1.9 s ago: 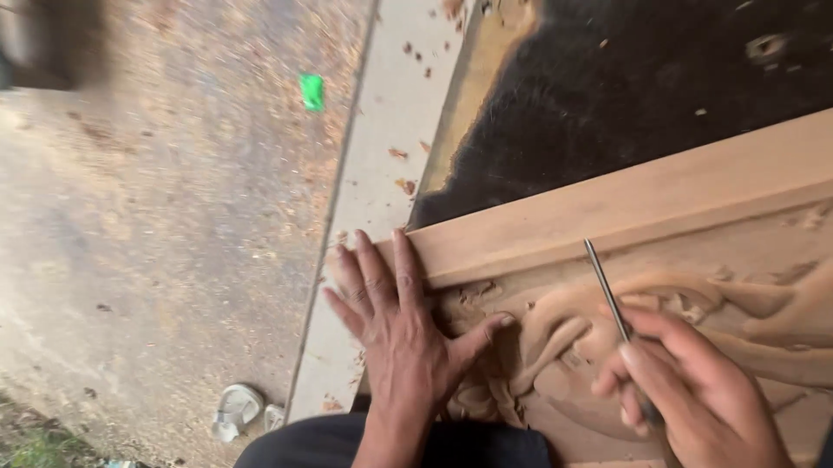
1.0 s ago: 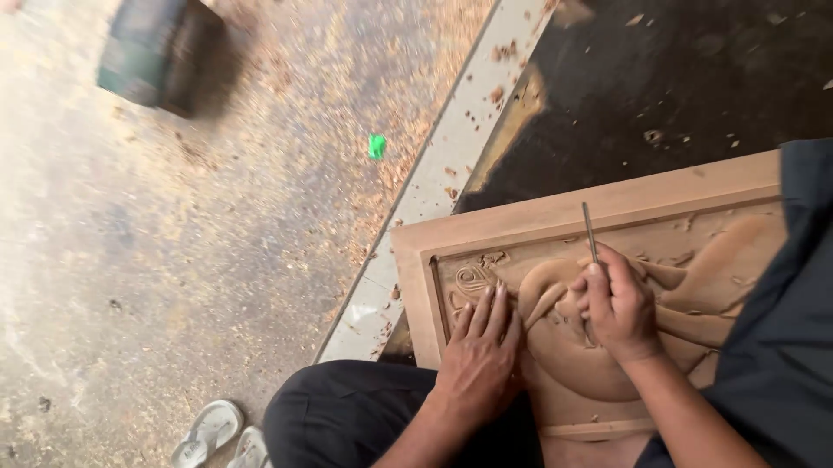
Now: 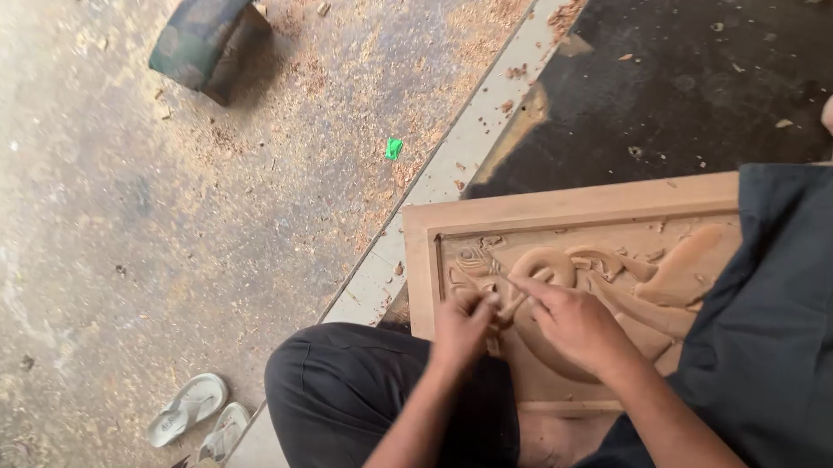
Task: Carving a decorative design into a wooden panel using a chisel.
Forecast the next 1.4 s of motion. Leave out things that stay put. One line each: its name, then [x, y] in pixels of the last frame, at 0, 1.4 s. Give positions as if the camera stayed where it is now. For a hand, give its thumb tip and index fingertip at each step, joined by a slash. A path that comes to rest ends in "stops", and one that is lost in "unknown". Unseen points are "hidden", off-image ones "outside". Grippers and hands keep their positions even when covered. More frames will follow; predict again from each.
thin dark metal chisel: [521, 295] [573, 292]
left hand: [491, 296]/[494, 299] [506, 295]/[517, 297]
right hand: [535, 304]/[517, 273] [605, 333]/[588, 296]

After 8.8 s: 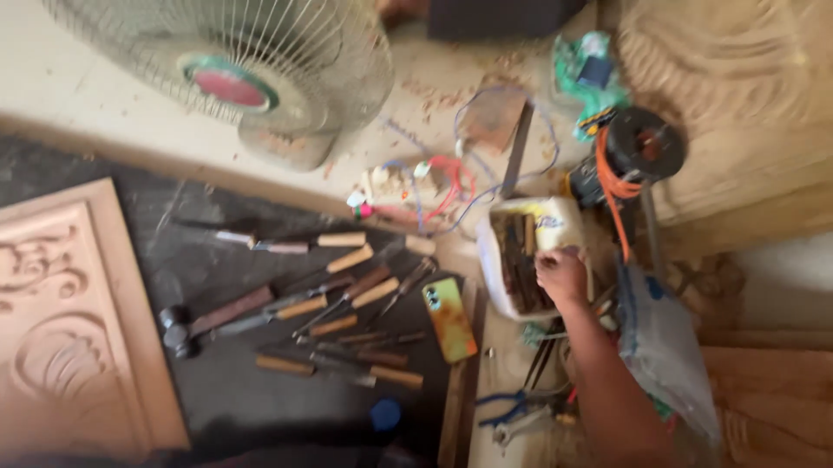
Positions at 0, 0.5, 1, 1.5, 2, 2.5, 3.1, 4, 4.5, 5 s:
right hand: [534, 257]/[534, 260] [508, 263]/[512, 261] outside outside outside outside outside outside outside outside

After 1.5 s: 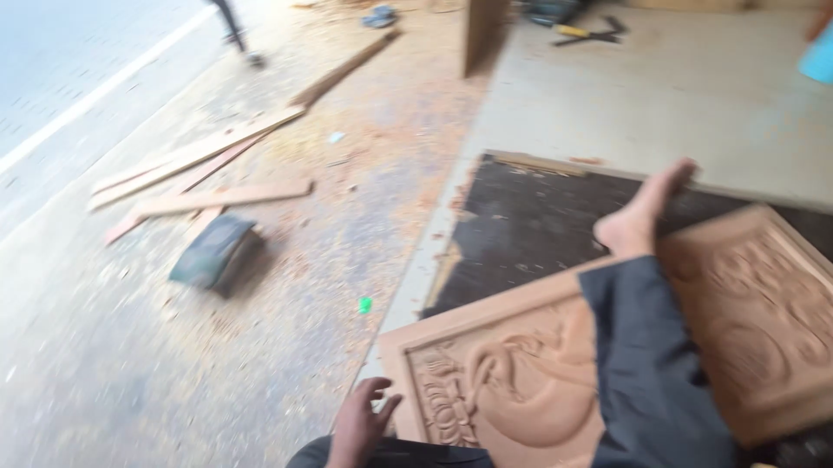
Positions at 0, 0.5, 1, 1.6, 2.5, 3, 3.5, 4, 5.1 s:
chisel with light wooden handle: hidden hidden hidden [490, 462] [483, 454] [489, 374] [462, 369] [463, 381] [457, 394]
right hand: [643, 144]/[683, 180] [605, 127]/[665, 161] [658, 195]/[678, 206] outside/[469, 443] [482, 465]/[475, 445] [475, 372]/[472, 364] [450, 371]/[448, 359] [455, 385]/[449, 373] [447, 397]/[442, 387]

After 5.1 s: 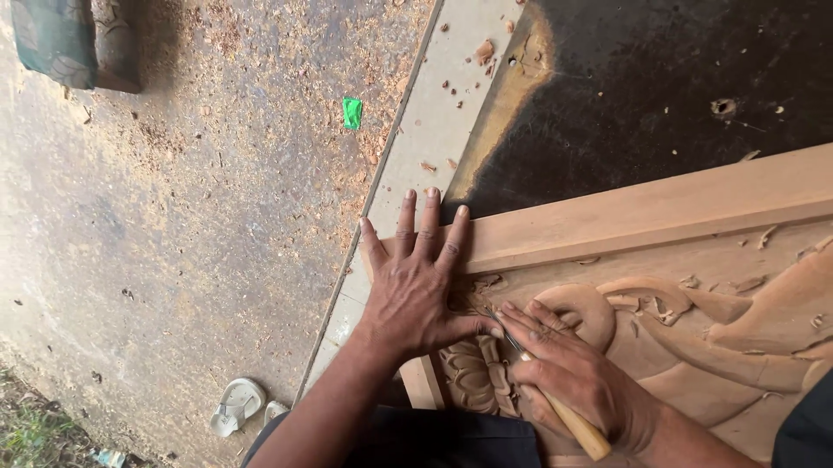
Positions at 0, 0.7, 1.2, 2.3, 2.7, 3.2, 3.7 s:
chisel with light wooden handle: [549, 395] [544, 378] [554, 375] [557, 361] [576, 382] [637, 467] [611, 370]
left hand: [503, 342]/[462, 209] [495, 328]/[457, 208] [502, 333]/[461, 207] [504, 326]/[457, 206] [494, 339]/[451, 219] [504, 370]/[519, 375] [539, 340]/[407, 275]
right hand: [528, 396]/[517, 379] [528, 379]/[517, 367] [533, 377]/[527, 364] [537, 367]/[527, 350] [551, 373]/[542, 363] outside [589, 376]/[561, 362]

